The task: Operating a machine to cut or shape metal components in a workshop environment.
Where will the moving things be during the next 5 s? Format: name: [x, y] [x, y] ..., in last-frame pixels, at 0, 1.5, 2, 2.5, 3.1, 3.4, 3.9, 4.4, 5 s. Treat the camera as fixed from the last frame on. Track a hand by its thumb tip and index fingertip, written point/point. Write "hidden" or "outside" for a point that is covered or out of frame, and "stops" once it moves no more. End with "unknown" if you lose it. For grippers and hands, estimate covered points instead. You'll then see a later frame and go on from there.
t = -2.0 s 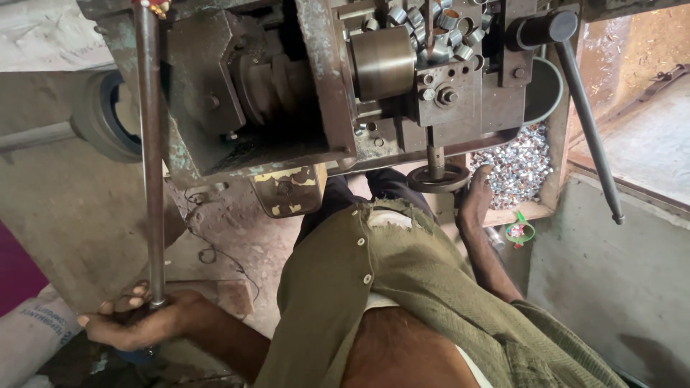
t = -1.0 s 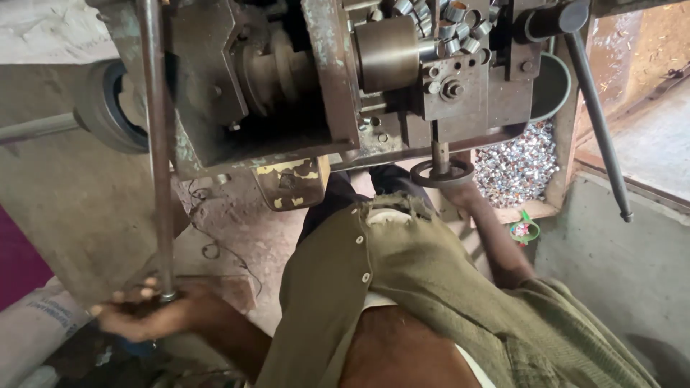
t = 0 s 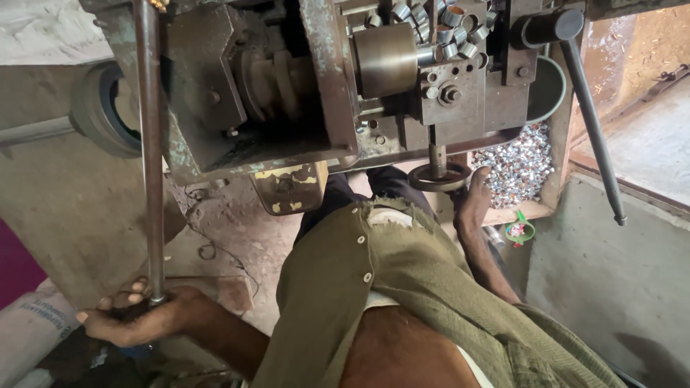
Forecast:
left hand: [115, 315]/[84, 312] [132, 286]/[92, 314] [124, 303]/[86, 317] [125, 294]/[90, 310] [134, 284]/[91, 311] [143, 283]/[95, 316] [126, 289]/[88, 314] [128, 290]/[91, 314] [132, 292]/[90, 320]
right hand: [487, 168]/[454, 167] [419, 191]/[425, 178] [446, 180]/[430, 187] [485, 170]/[461, 182] [423, 178]/[430, 178] [449, 184]/[438, 182] [426, 194]/[423, 179] [440, 184]/[430, 182] [493, 168]/[457, 184]

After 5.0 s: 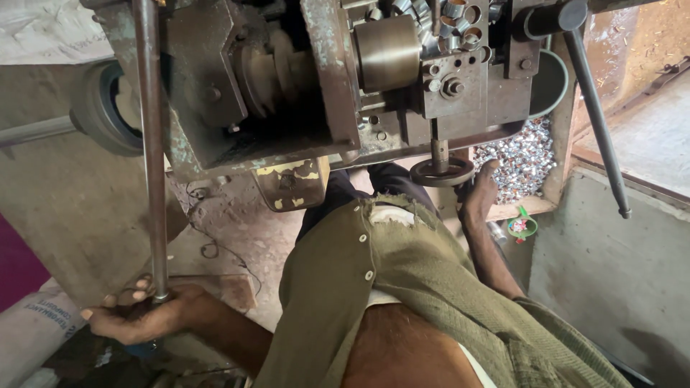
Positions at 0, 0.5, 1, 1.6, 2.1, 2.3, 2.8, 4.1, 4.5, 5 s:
left hand: [132, 286]/[90, 314] [128, 294]/[86, 311] [155, 276]/[103, 308] [105, 322]/[81, 298] [125, 296]/[81, 314] [131, 298]/[90, 316] [132, 281]/[94, 307] [127, 286]/[89, 315] [122, 298]/[84, 308] [135, 283]/[96, 308]
right hand: [499, 165]/[462, 181] [427, 179]/[430, 186] [436, 177]/[421, 172] [414, 190]/[417, 187] [494, 166]/[459, 169] [496, 165]/[461, 183] [413, 174]/[417, 169] [432, 186]/[423, 182] [495, 166]/[463, 187] [416, 173]/[416, 176]

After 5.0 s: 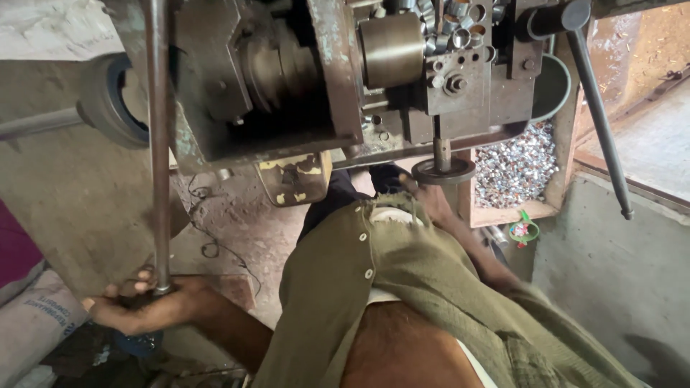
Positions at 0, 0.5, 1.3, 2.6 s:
left hand: [135, 279]/[97, 303] [161, 273]/[116, 301] [126, 287]/[90, 302] [132, 281]/[89, 302]
right hand: [416, 176]/[416, 179] [414, 183]/[418, 177] [423, 195]/[422, 184] [454, 173]/[451, 171]

